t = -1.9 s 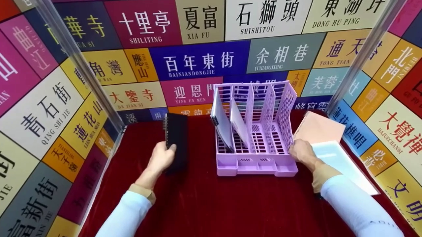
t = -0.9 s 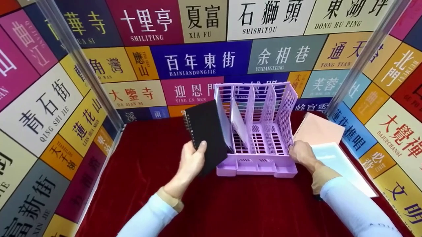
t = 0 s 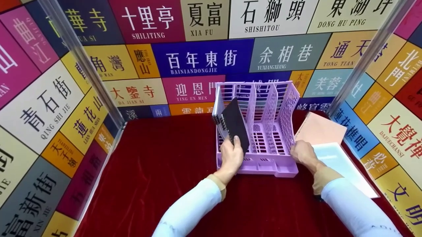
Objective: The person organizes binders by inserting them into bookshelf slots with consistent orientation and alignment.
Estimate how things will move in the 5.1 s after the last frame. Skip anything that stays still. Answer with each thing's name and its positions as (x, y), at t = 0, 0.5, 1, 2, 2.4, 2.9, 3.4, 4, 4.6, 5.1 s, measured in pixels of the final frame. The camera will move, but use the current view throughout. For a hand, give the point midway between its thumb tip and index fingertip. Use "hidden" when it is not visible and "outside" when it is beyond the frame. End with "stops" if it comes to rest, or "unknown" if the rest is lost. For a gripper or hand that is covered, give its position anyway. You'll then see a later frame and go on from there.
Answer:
black spiral notebook: (234, 126) (235, 126) (236, 126) (241, 116) (238, 118) (239, 119) (239, 118) (239, 119) (240, 119) (240, 123)
left hand: (241, 132) (237, 127) (241, 136) (247, 131) (244, 129) (246, 130) (249, 132) (249, 132) (252, 134) (247, 138)

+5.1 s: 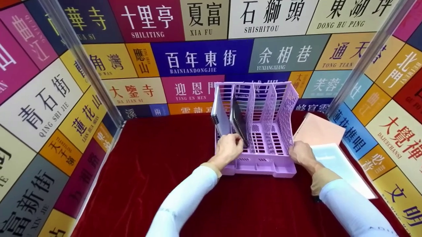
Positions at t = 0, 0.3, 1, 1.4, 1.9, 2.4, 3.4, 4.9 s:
pale blue spiral notebook: (339, 167) (339, 167) (339, 167) (339, 167) (339, 167) (332, 169) (320, 173) (319, 151)
left hand: (245, 138) (232, 138) (220, 141) stops
right hand: (295, 145) (296, 145) (296, 146) (296, 147) (306, 146) unknown

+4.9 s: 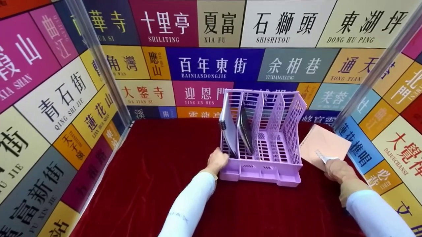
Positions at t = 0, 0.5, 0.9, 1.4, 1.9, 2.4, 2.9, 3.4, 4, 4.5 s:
pale blue spiral notebook: (326, 160) (329, 148) (329, 147) (330, 147) (324, 139) (315, 132) (312, 127) (301, 127) (291, 122) (285, 120)
right hand: (331, 169) (338, 160) unknown

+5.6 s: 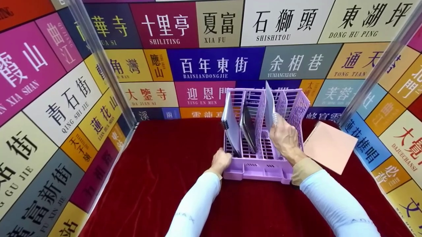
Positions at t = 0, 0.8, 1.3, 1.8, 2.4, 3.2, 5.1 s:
pale blue spiral notebook: (270, 115) (268, 119) (266, 124) (267, 130) (268, 134) (268, 137) (268, 137)
right hand: (278, 117) (275, 123) (274, 125) (270, 127) (270, 132) (300, 126) unknown

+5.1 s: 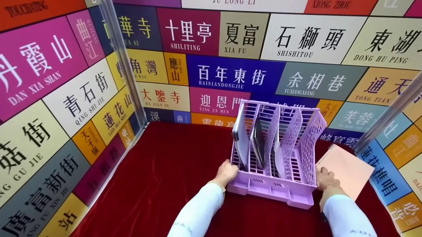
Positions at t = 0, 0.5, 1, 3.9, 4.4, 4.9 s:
pink spiral notebook: hidden hidden (350, 181) hidden hidden (361, 172)

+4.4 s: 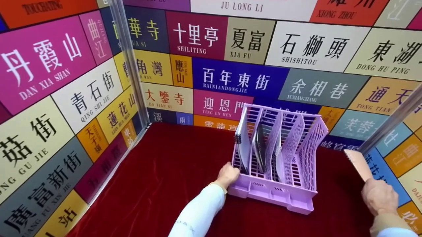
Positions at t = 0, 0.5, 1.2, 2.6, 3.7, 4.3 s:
pink spiral notebook: hidden (362, 179) (350, 169) (315, 148) (289, 139) (286, 140)

